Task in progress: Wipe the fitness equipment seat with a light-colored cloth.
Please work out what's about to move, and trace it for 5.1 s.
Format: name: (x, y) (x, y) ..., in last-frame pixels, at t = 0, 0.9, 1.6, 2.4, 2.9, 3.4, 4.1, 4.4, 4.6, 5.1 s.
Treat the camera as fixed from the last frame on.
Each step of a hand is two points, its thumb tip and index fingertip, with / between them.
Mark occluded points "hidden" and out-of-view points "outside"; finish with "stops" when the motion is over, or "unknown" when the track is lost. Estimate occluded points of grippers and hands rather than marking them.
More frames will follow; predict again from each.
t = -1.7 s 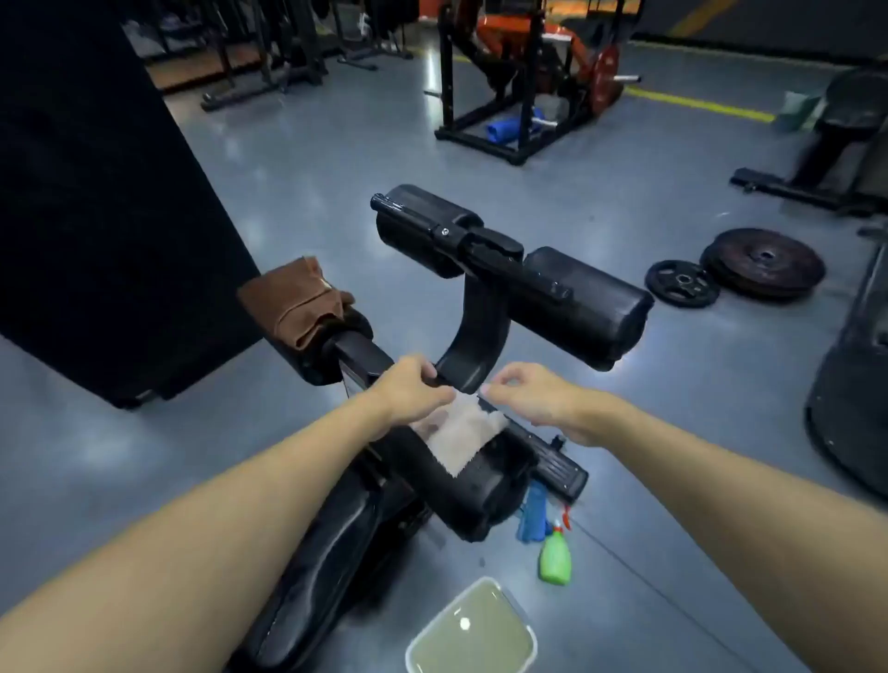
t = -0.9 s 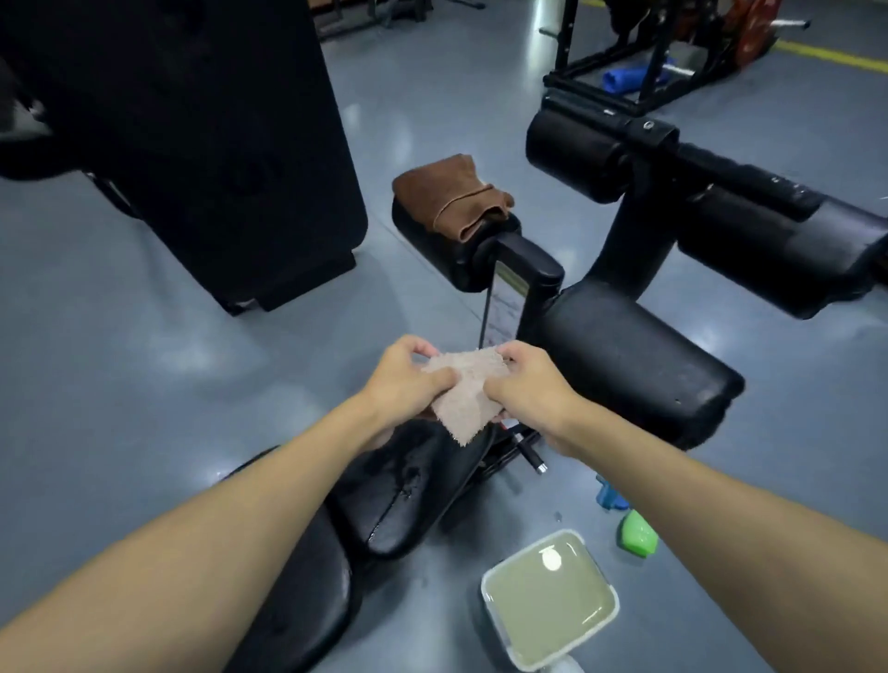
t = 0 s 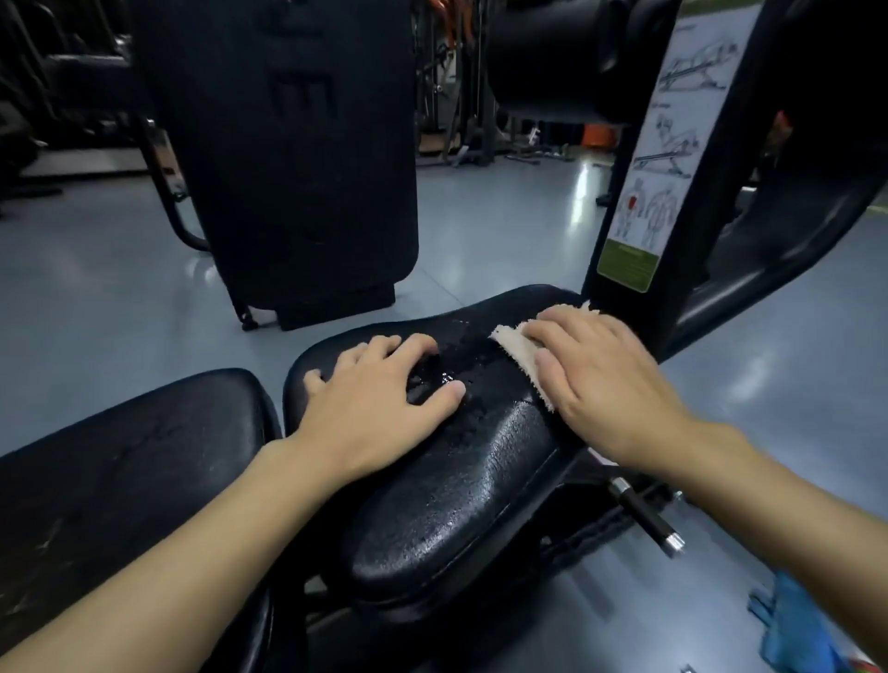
small light beige cloth: (534, 350) (527, 342) (462, 300) (548, 373) (534, 378) (519, 384) (405, 318) (417, 328) (460, 381) (443, 378)
left hand: (462, 379)/(441, 346) (457, 396)/(435, 351) (454, 417)/(437, 358) (430, 433)/(422, 384) (415, 438)/(420, 381) (410, 438)/(419, 384) (378, 468)/(385, 395) (375, 466)/(383, 394) (376, 465)/(381, 397) (358, 465)/(359, 405)
right hand: (538, 349)/(523, 333) (537, 342)/(516, 310) (466, 299)/(472, 308) (547, 408)/(515, 348) (443, 304)/(445, 314) (517, 428)/(482, 369) (409, 316)/(417, 325) (413, 335)/(407, 328) (454, 411)/(430, 378) (433, 385)/(416, 360)

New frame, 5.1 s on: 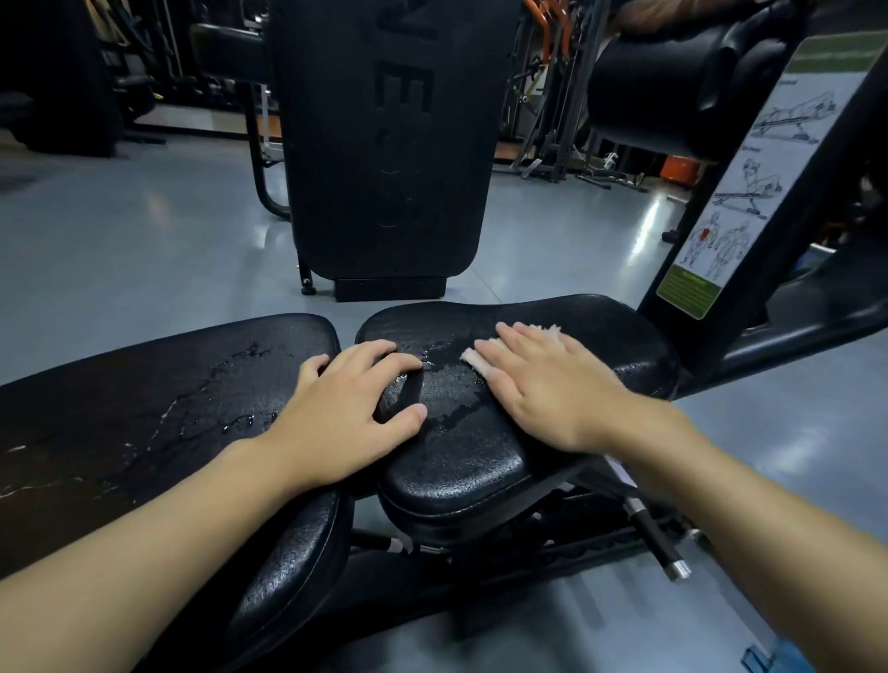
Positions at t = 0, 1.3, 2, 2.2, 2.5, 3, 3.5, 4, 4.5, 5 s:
small light beige cloth: (499, 354) (473, 353) (453, 341) (464, 400) (460, 408) (389, 307) (427, 414) (403, 352) (376, 341) (431, 465)
left hand: (421, 405)/(424, 361) (405, 417)/(402, 356) (398, 416)/(387, 361) (395, 414)/(388, 365) (379, 430)/(368, 360) (373, 428)/(367, 359) (362, 428)/(362, 367) (351, 419)/(362, 374) (332, 403)/(341, 357) (362, 404)/(370, 373)
right hand: (492, 356)/(477, 335) (452, 366)/(444, 346) (423, 361)/(421, 349) (440, 444)/(433, 406) (447, 450)/(426, 400) (386, 306)/(391, 302) (414, 466)/(407, 425) (391, 359)/(386, 341) (356, 357)/(355, 358) (432, 570)/(408, 466)

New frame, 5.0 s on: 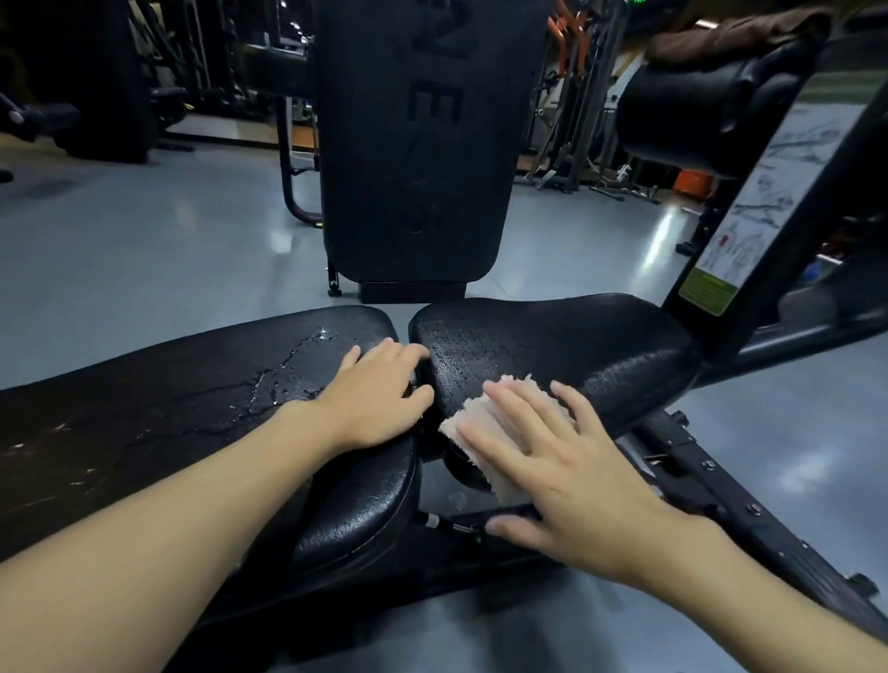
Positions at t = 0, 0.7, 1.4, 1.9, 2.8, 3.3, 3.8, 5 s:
small light beige cloth: (493, 427) (464, 322) (448, 317) (591, 307) (460, 341) (616, 317) (457, 391) (500, 429)
left hand: (427, 380)/(429, 355) (417, 383)/(429, 347) (420, 381)/(432, 347) (418, 379)/(431, 345) (418, 375)/(424, 343) (446, 395)/(439, 354) (416, 359)/(435, 350) (467, 360)/(486, 341)
right hand: (495, 512)/(472, 429) (466, 310)/(464, 306) (453, 303)/(450, 314) (597, 291)/(603, 278) (463, 342)/(446, 317) (615, 323)/(608, 300) (451, 426)/(429, 395) (480, 454)/(465, 421)

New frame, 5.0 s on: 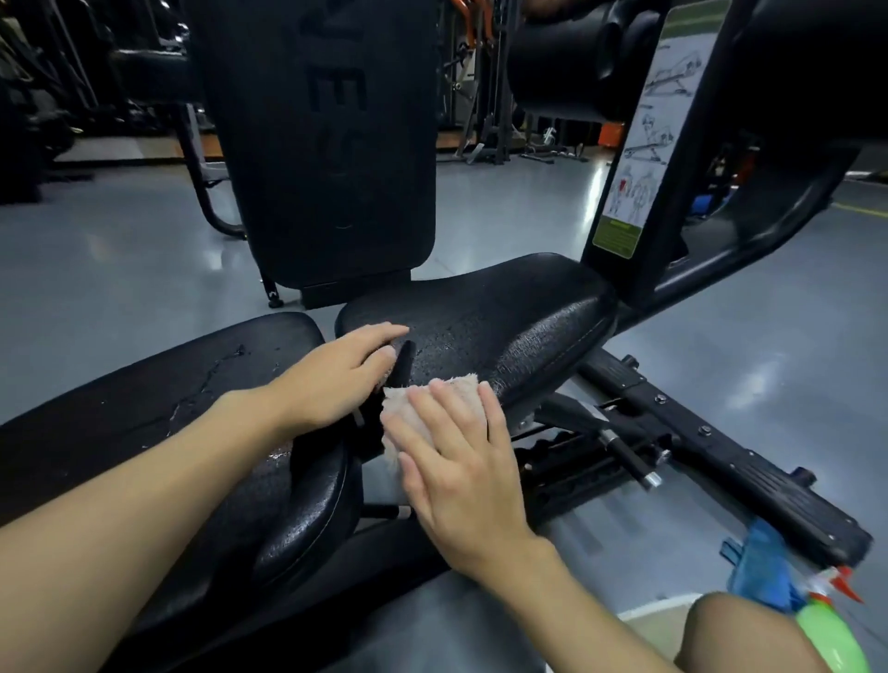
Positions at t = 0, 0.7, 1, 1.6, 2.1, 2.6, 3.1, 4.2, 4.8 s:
small light beige cloth: (430, 411) (489, 386) (558, 324) (586, 310) (582, 276) (542, 257) (498, 265) (411, 286) hidden
left hand: (390, 348)/(408, 326) (407, 353)/(411, 342) (412, 352)/(409, 346) (484, 323)/(460, 286) (470, 349)/(457, 288) (474, 344)/(455, 288) (433, 325)/(393, 282) (389, 331)/(348, 293) (339, 360)/(292, 309)
right hand: (411, 440)/(396, 410) (488, 384)/(481, 344) (562, 326)/(588, 297) (581, 315)/(613, 284) (576, 281)/(605, 260) (525, 252)/(556, 260) (496, 253)/(514, 274) (405, 275)/(424, 294) (325, 305)/(340, 336)

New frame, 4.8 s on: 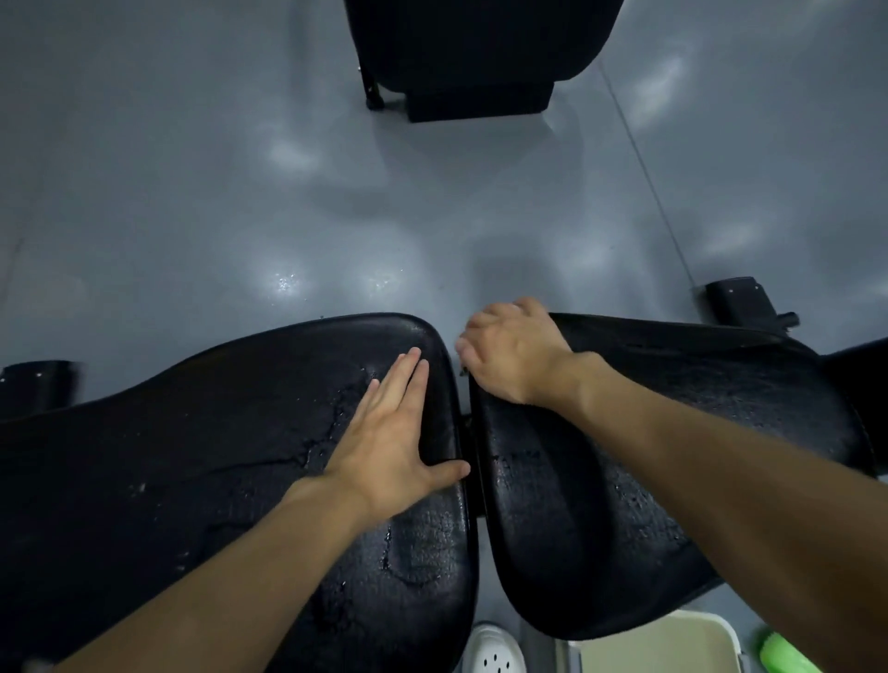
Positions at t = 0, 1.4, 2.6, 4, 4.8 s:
small light beige cloth: hidden (494, 521) (578, 591) (369, 629) (377, 335)
left hand: (472, 461)/(422, 347) (457, 561)/(418, 458) (460, 550)/(459, 475) (303, 614)/(317, 474) (311, 585)/(319, 450)
right hand: (460, 337)/(468, 353) (486, 586)/(492, 549) (546, 616)/(547, 562) outside/(397, 564) (377, 354)/(399, 315)

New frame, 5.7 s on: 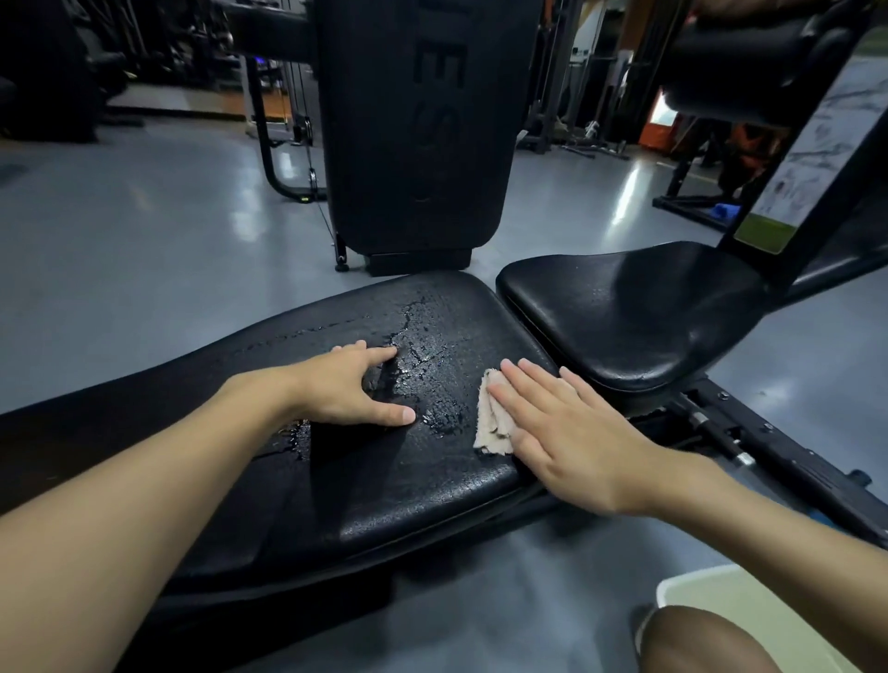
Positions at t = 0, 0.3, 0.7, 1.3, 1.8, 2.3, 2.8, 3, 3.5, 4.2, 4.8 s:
small light beige cloth: (497, 413) (439, 325) (406, 283) (483, 423) (541, 434) (484, 375) (433, 282) (442, 316) (482, 449) (412, 344) (393, 306)
left hand: (414, 421)/(397, 348) (415, 424)/(397, 347) (412, 421)/(398, 345) (432, 418)/(391, 350) (529, 433)/(510, 377) (466, 370)/(452, 329) (418, 283)/(401, 265) (428, 316)/(414, 291) (473, 443)/(454, 383) (444, 357)/(424, 321) (415, 313)/(403, 291)
right hand: (522, 428)/(488, 368) (448, 330)/(442, 296) (412, 277)/(417, 272) (507, 442)/(456, 383) (520, 345)/(492, 323) (504, 337)/(471, 318) (497, 339)/(477, 324) (497, 336)/(475, 309) (492, 344)/(468, 323) (469, 331)/(451, 310) (468, 330)/(447, 310)

